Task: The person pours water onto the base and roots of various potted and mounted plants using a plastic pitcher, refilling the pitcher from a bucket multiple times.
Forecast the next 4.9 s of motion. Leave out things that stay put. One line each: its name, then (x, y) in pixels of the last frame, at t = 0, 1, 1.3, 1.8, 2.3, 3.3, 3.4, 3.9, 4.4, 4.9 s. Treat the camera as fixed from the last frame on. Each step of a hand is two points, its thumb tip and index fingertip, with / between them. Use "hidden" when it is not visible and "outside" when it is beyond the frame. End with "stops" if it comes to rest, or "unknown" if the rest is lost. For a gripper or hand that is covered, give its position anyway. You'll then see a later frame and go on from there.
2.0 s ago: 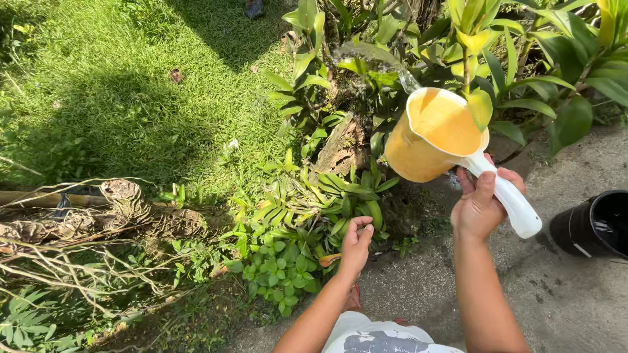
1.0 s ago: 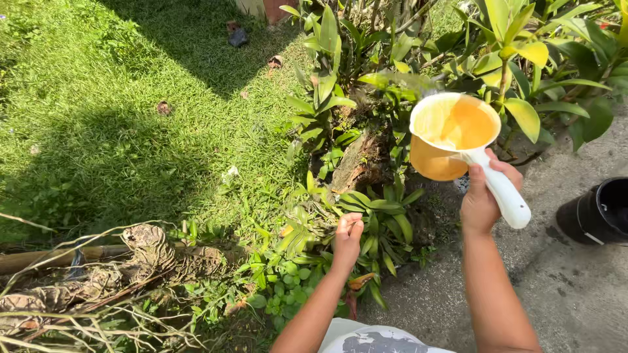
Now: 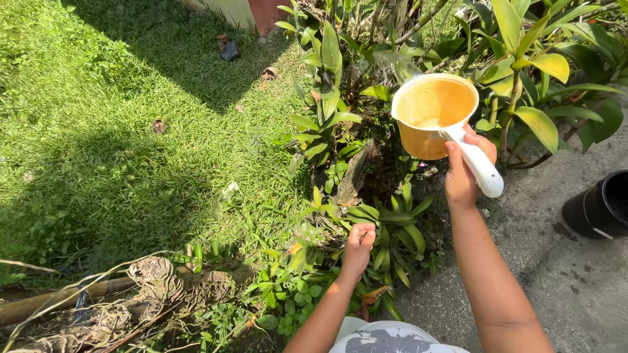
yellow plastic pitcher with white handle: (435, 117) (427, 107) (427, 206) (410, 180) (488, 259) (504, 249) (499, 214) (506, 206) outside outside
left hand: (373, 233)/(373, 228) (365, 236)/(365, 232) (372, 235)/(373, 229) (373, 241)/(373, 235) (420, 241)/(419, 237) (432, 251)/(429, 246) (425, 249)/(423, 245) (452, 236)/(450, 232) (585, 234)/(583, 231) (608, 206)/(605, 203)
right hand: (451, 145)/(468, 139) (445, 150)/(463, 139) (449, 204)/(459, 195) (429, 186)/(441, 177) (474, 230)/(482, 220) (474, 221)/(487, 210) (468, 199)/(478, 189) (530, 203)/(539, 196) outside outside

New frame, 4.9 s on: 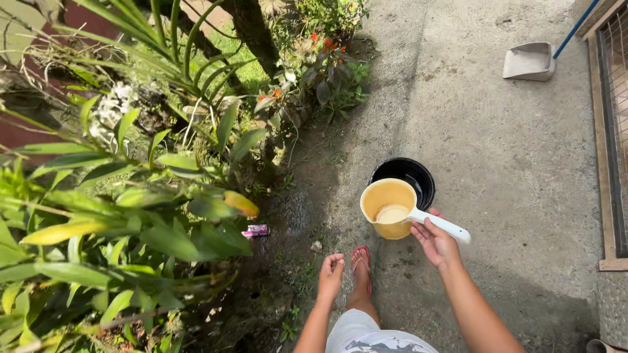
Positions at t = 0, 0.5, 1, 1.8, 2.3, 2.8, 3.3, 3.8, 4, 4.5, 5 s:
yellow plastic pitcher with white handle: (391, 208) (407, 176) (407, 164) (402, 180) (403, 145) (361, 193) (260, 307) (176, 343) outside outside outside
left hand: (343, 257)/(343, 252) (368, 183)/(367, 180) (389, 178)/(386, 176) (388, 182)/(384, 180) (401, 172)/(396, 170) (364, 231)/(358, 229) outside outside outside outside outside
right hand: (429, 220)/(433, 211) (410, 172)/(412, 165) (398, 173)/(393, 167) (396, 186)/(392, 181) (421, 134)/(417, 130) (395, 169)/(389, 164) (287, 262)/(281, 251) (168, 320)/(162, 306) (135, 325)/(131, 307) (170, 343)/(167, 326) outside/(132, 340)

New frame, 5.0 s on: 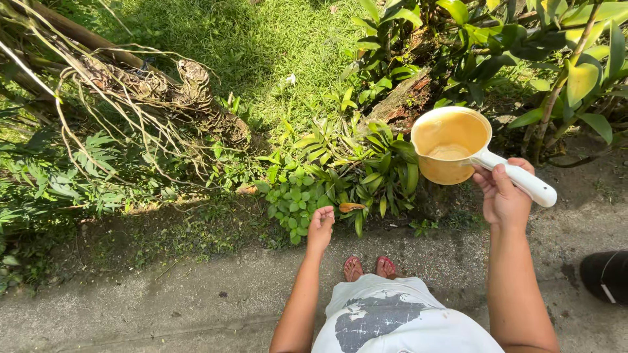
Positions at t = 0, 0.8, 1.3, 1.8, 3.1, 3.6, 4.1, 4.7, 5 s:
yellow plastic pitcher with white handle: (450, 145) (446, 154) (429, 209) (424, 185) (457, 248) (487, 232) (486, 228) (510, 238) (505, 215)
left hand: (332, 213)/(332, 209) (334, 221)/(333, 216) (336, 215)/(337, 210) (362, 226)/(365, 217) (438, 276)/(434, 253) (442, 269)/(445, 254) (439, 265)/(440, 256) (460, 267)/(459, 256) (461, 265)/(458, 256)
right hand: (499, 166)/(512, 160) (487, 170)/(498, 163) (446, 200)/(456, 192) (463, 207)/(475, 201) (481, 245)/(493, 238) (543, 254)/(556, 247) (522, 234)/(530, 227) (531, 228)/(538, 217) (540, 217)/(545, 207)

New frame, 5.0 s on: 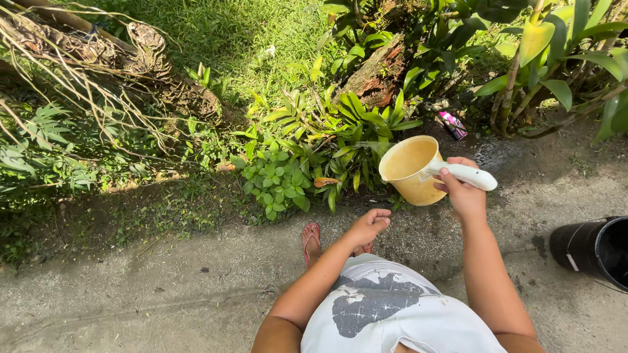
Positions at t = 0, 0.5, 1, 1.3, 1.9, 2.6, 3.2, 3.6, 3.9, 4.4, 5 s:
yellow plastic pitcher with white handle: (414, 171) (428, 184) (409, 169) (436, 184) (432, 47) (400, 60) (401, 166) (460, 119) (451, 178) (519, 160) (488, 249)
left hand: (387, 222)/(388, 214) (388, 223)/(388, 214) (385, 209)/(387, 201) (408, 214)/(413, 217) (366, 166)/(372, 163) (354, 154)/(361, 153) (369, 182)/(376, 182) (383, 183)/(389, 180) (394, 195)/(400, 192) (414, 208)/(419, 204) (447, 246)/(444, 251)
right hand: (443, 171)/(450, 160) (438, 174)/(445, 165) (452, 173)/(459, 163) (461, 171)/(471, 163) (462, 89)/(478, 86) (420, 82)/(439, 77) (430, 140)/(443, 139) (478, 153)/(496, 154) (497, 184)/(512, 182) (551, 178)/(572, 178) (508, 207)/(518, 204)

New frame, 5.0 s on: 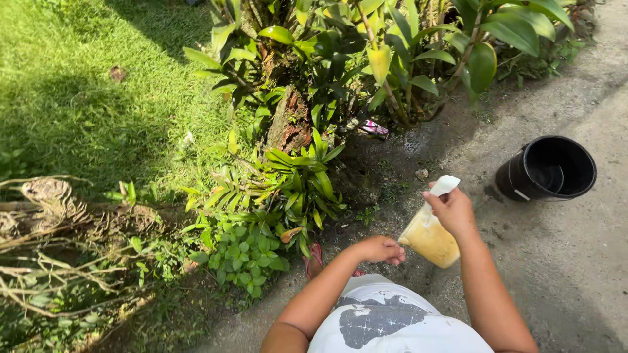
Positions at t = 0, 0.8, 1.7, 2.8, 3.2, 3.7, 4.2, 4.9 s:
yellow plastic pitcher with white handle: (432, 236) (441, 234) (426, 271) (618, 231) (614, 187) (616, 143) (587, 148) (565, 164)
left hand: (404, 248)/(405, 254) (397, 264)/(393, 255) (407, 328)/(406, 318) (557, 247)/(550, 234) (580, 201)/(575, 201) (580, 171)/(568, 169) (567, 169)/(557, 169) (566, 178)/(558, 176)
right hand: (425, 194)/(432, 187) (411, 206)/(415, 195) (475, 271)/(477, 263) outside outside (619, 137)/(620, 132) (567, 155)/(565, 147) (563, 163)/(562, 158)

